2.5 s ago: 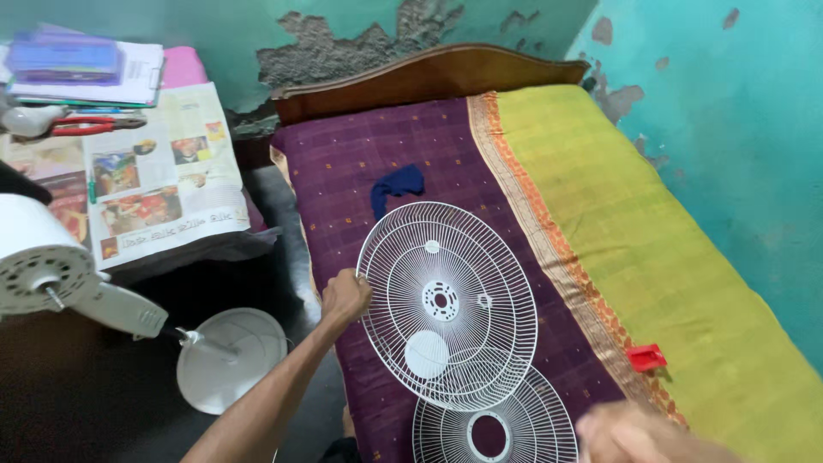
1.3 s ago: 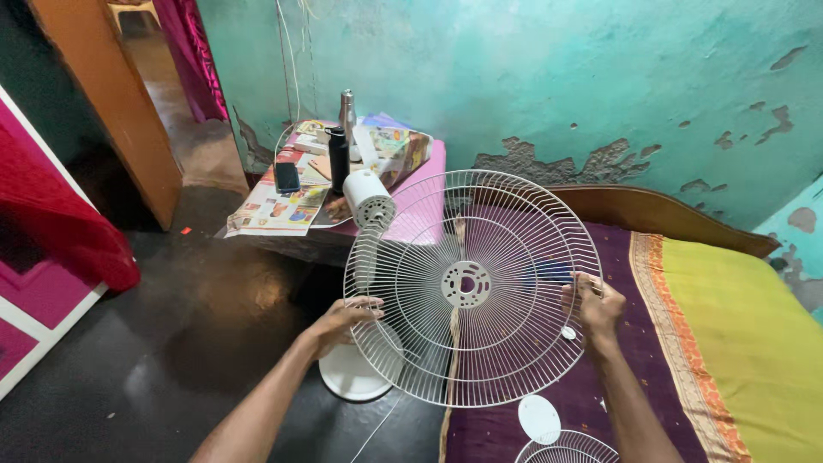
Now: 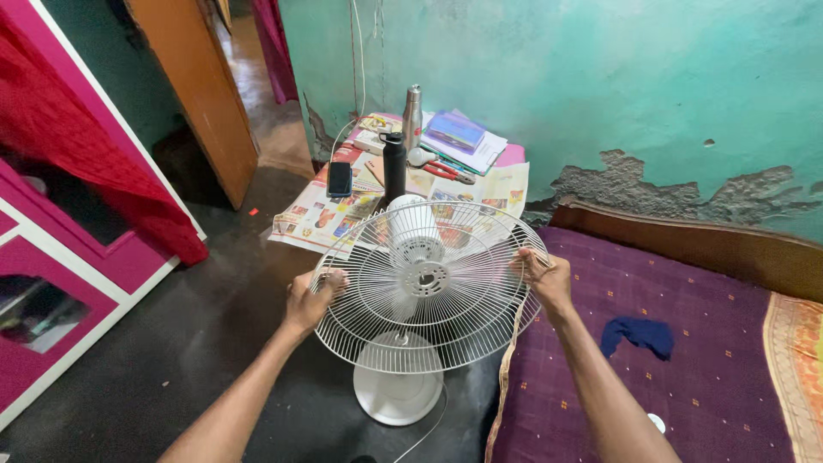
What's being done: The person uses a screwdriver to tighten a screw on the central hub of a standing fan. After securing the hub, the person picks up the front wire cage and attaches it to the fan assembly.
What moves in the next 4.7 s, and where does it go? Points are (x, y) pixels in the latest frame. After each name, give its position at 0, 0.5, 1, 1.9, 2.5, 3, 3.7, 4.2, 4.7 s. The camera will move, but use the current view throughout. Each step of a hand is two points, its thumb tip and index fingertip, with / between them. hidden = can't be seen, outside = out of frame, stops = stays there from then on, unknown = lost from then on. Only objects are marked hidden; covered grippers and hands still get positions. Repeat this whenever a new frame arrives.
white wire rear fan guard: (426, 279) (420, 254) (417, 247) (416, 248) (415, 245) (415, 237) (361, 246) (406, 254) (425, 245)
left hand: (338, 270)/(340, 272) (342, 250)/(342, 253) (336, 252)/(336, 254) (339, 236)/(340, 231) (340, 233)/(337, 227) (356, 234)/(354, 236) (321, 246)/(324, 233) (327, 258)/(327, 251) (337, 257)/(334, 245)
right hand: (522, 246)/(515, 253) (512, 240)/(506, 242) (508, 229)/(501, 232) (513, 238)/(506, 240) (508, 235)/(503, 239) (516, 221)/(515, 227) unknown

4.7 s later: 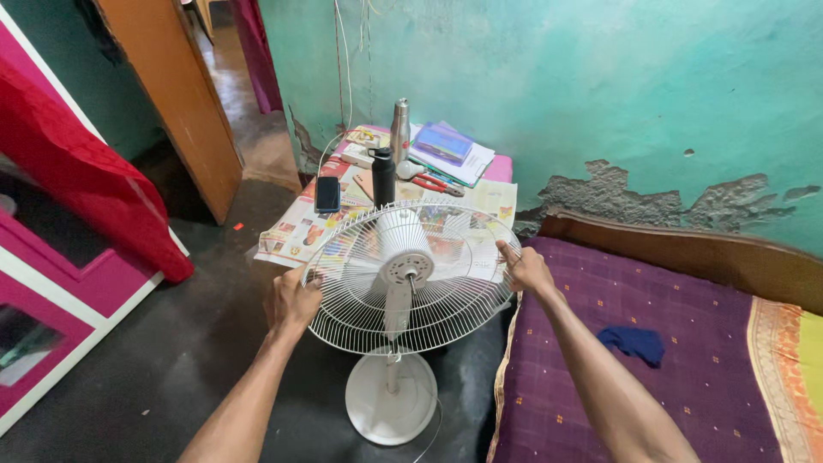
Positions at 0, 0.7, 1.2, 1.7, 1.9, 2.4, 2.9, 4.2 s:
white wire rear fan guard: (409, 273) (412, 279) (410, 278) (408, 280) (407, 280) (408, 299) stops
left hand: (319, 281)/(316, 268) (321, 286)/(323, 273) (319, 286)/(311, 274) (323, 285)/(319, 278) (327, 287)/(317, 275) (370, 309)/(356, 269) (459, 418)/(473, 414) outside
right hand: (499, 243)/(509, 269) (502, 245)/(510, 271) (501, 262)/(505, 264) (499, 259)/(501, 255) (497, 263)/(502, 257) (515, 284)/(543, 260) outside/(697, 459) outside

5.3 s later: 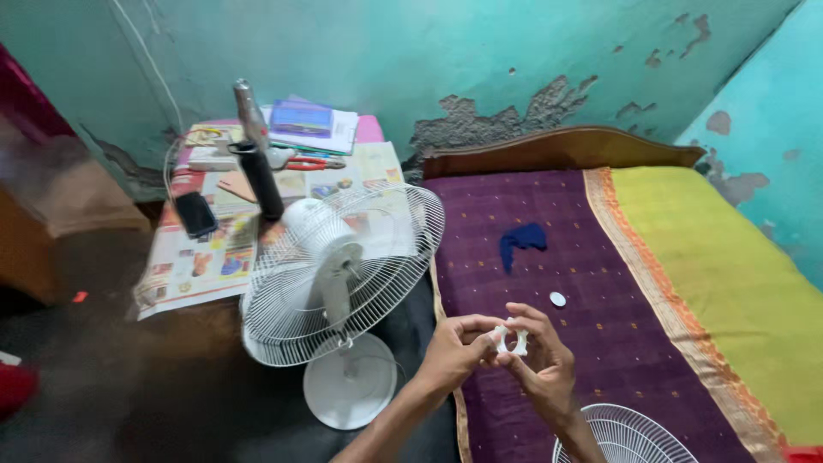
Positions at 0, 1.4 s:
left hand: (497, 330)/(505, 325) (310, 247)/(300, 224)
right hand: (501, 355)/(509, 319) (315, 284)/(341, 278)

